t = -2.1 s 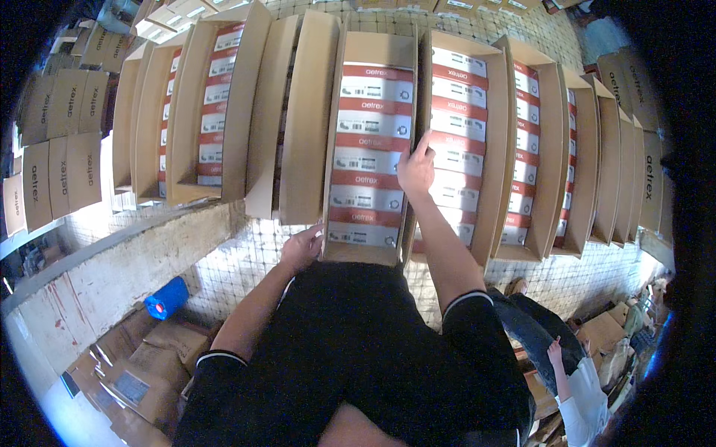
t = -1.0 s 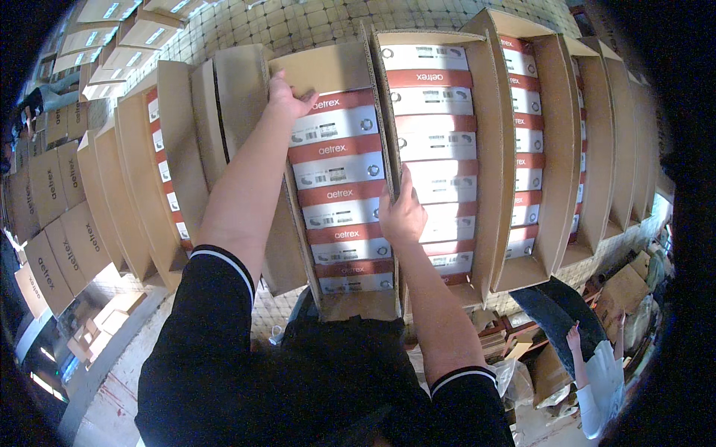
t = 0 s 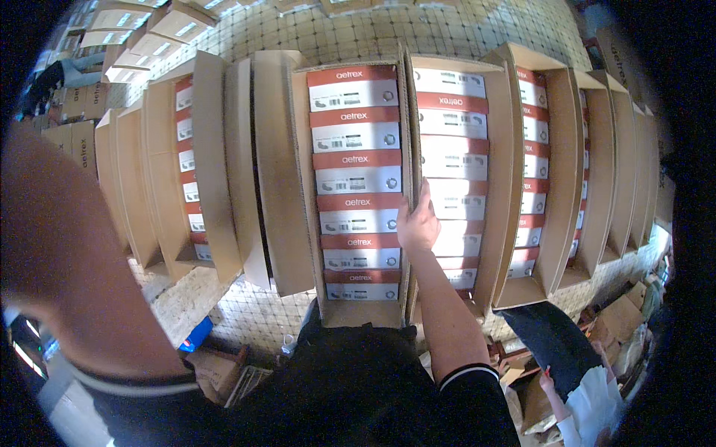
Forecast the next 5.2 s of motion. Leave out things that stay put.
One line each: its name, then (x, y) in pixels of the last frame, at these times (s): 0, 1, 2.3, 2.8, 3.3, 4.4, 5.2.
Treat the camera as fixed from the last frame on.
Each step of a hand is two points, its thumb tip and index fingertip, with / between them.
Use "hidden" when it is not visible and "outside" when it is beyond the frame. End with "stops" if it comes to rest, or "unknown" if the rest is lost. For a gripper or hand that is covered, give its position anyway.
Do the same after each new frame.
cardboard carton of shoe boxes: (356, 184) (374, 188) stops
cardboard carton of shoe boxes: (266, 173) (257, 201) (267, 175) (206, 257) (207, 258) (280, 203) (262, 244)
left hand: outside (274, 269)/(265, 254) (256, 271)/(254, 268) (159, 245)/(167, 235) (159, 242)/(166, 232) (247, 302)/(248, 296) (247, 299)/(248, 296)
right hand: (406, 199)/(429, 178) (365, 232)/(383, 216) (323, 277)/(334, 271) (257, 266)/(295, 266) (255, 267)/(292, 267) (284, 285)/(296, 266) (304, 271)/(317, 259)

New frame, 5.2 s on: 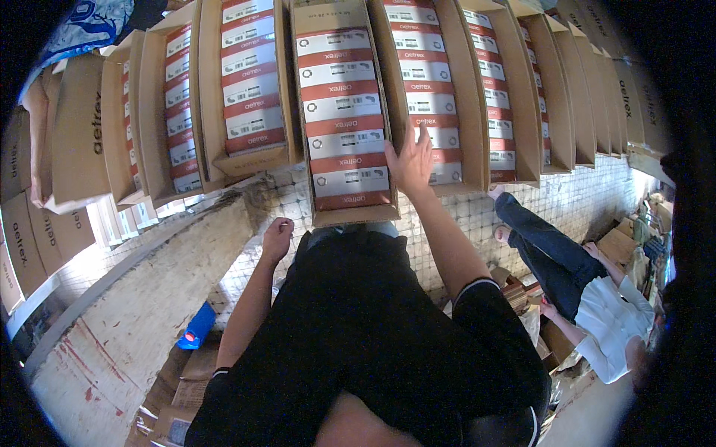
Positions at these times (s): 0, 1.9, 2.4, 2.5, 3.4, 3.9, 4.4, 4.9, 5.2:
cardboard carton of shoe boxes: (345, 117) (341, 96) (341, 93) (342, 98) (355, 90) stops
cardboard carton of shoe boxes: (251, 73) (251, 73) (251, 73) (251, 73) (248, 68) (252, 74) (234, 53) (234, 53) (247, 72)
left hand: (292, 224)/(290, 224) (305, 116)/(294, 122) (304, 109)/(291, 111) (306, 109)/(288, 101) (237, 165)/(235, 153) (241, 179)/(237, 178) (177, 105)/(175, 102) (180, 105)/(176, 101) (228, 165)/(223, 161)

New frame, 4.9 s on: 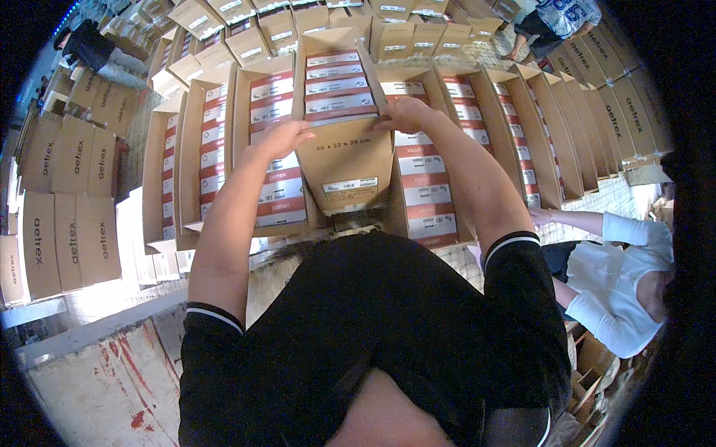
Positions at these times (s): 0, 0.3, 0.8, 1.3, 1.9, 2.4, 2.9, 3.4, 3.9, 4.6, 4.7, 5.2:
cardboard carton of shoe boxes: (341, 108) (344, 128) (343, 139) (343, 138) (344, 142) (343, 135) (342, 135) (343, 137) (343, 135) (342, 133) stops
left hand: (313, 135)/(304, 133) (328, 205)/(320, 202) (308, 206)/(304, 206) (316, 168)/(298, 171) (315, 173)/(299, 171) (316, 173)/(298, 172) (319, 173)/(303, 175) stops
right hand: (377, 131)/(383, 120) (388, 193)/(398, 185) (379, 170)/(403, 158) (382, 166)/(400, 162) (382, 171)/(401, 161) (383, 172)/(402, 160) stops

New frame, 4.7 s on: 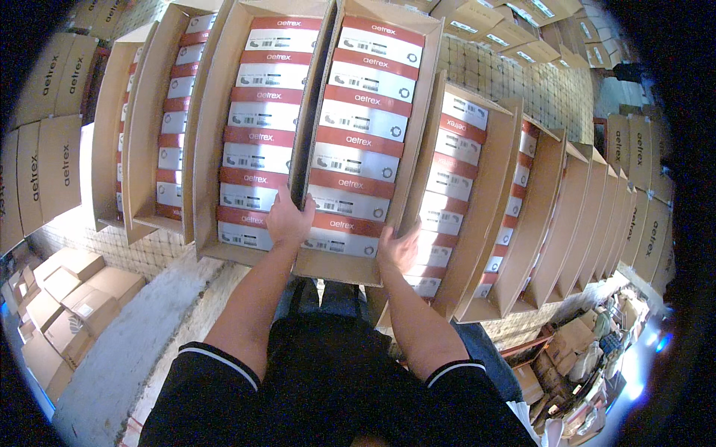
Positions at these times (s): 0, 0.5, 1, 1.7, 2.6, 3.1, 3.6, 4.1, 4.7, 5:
left hand: (310, 198)/(289, 190) (312, 197)/(291, 191) (317, 193)/(297, 186) (254, 274)/(255, 272) (284, 285)/(277, 277) (282, 337)/(277, 331) (303, 384)/(306, 383) (310, 367)/(307, 362) (315, 372)/(316, 369) (314, 367)/(312, 363)
right hand: (392, 224)/(422, 217) (392, 224)/(422, 217) (396, 218)/(425, 213) (377, 258)/(397, 240) (392, 263)/(397, 256) (382, 307)/(388, 291) (374, 356)/(378, 349) (353, 374)/(356, 360) (354, 380)/(356, 367) (351, 382)/(353, 369)

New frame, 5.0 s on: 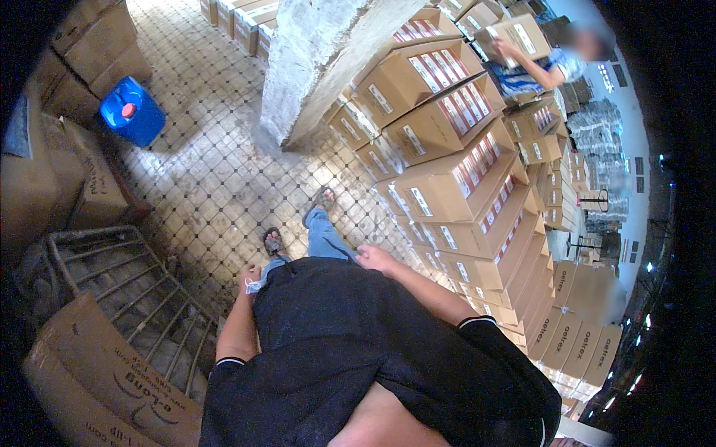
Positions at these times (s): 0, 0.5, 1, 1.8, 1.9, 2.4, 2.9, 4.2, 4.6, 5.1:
left hand: (258, 266)/(252, 266) (247, 266)/(245, 267) (254, 230)/(251, 233) (405, 103)/(401, 96) (411, 101)/(411, 92) (404, 96)/(397, 95) (406, 64)/(401, 60) (411, 54)/(403, 47) stops
right hand: (356, 259)/(358, 248) (361, 262)/(363, 255) (377, 218)/(379, 216) (458, 146)/(475, 153) (458, 147)/(474, 154) (457, 150)/(476, 155) (473, 135)/(481, 148) stops

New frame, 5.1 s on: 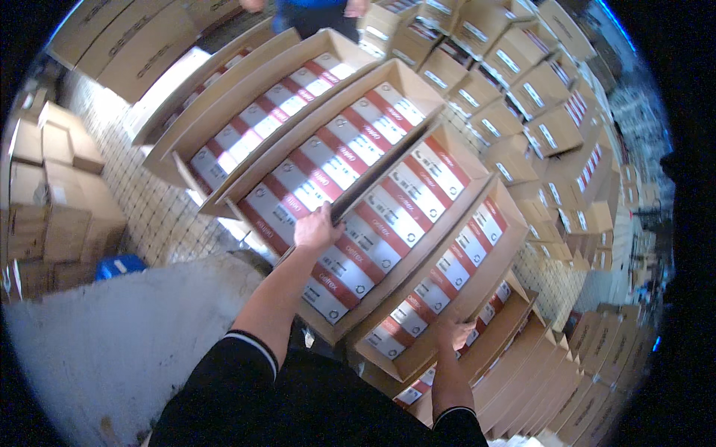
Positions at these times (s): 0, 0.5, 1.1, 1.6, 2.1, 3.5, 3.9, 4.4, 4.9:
cardboard carton of shoe boxes: (383, 227) (377, 238) (372, 238) (372, 238) (372, 238) (372, 238) (372, 238) (373, 238) (379, 240)
left hand: (342, 223)/(327, 211) (322, 262)/(311, 243) (251, 368)/(246, 366) (254, 393)/(252, 390) (224, 392)/(224, 388) (217, 400)/(216, 396) (228, 384)/(227, 379) (281, 293)/(275, 289) (281, 252)/(281, 264)
right hand: (459, 312)/(475, 321) (463, 306)/(476, 316) (416, 346)/(430, 340) (410, 352)/(416, 346) (367, 397)/(388, 393) (362, 406)/(380, 403) (368, 390)/(387, 390) (400, 265)/(434, 267) (409, 265)/(436, 267)

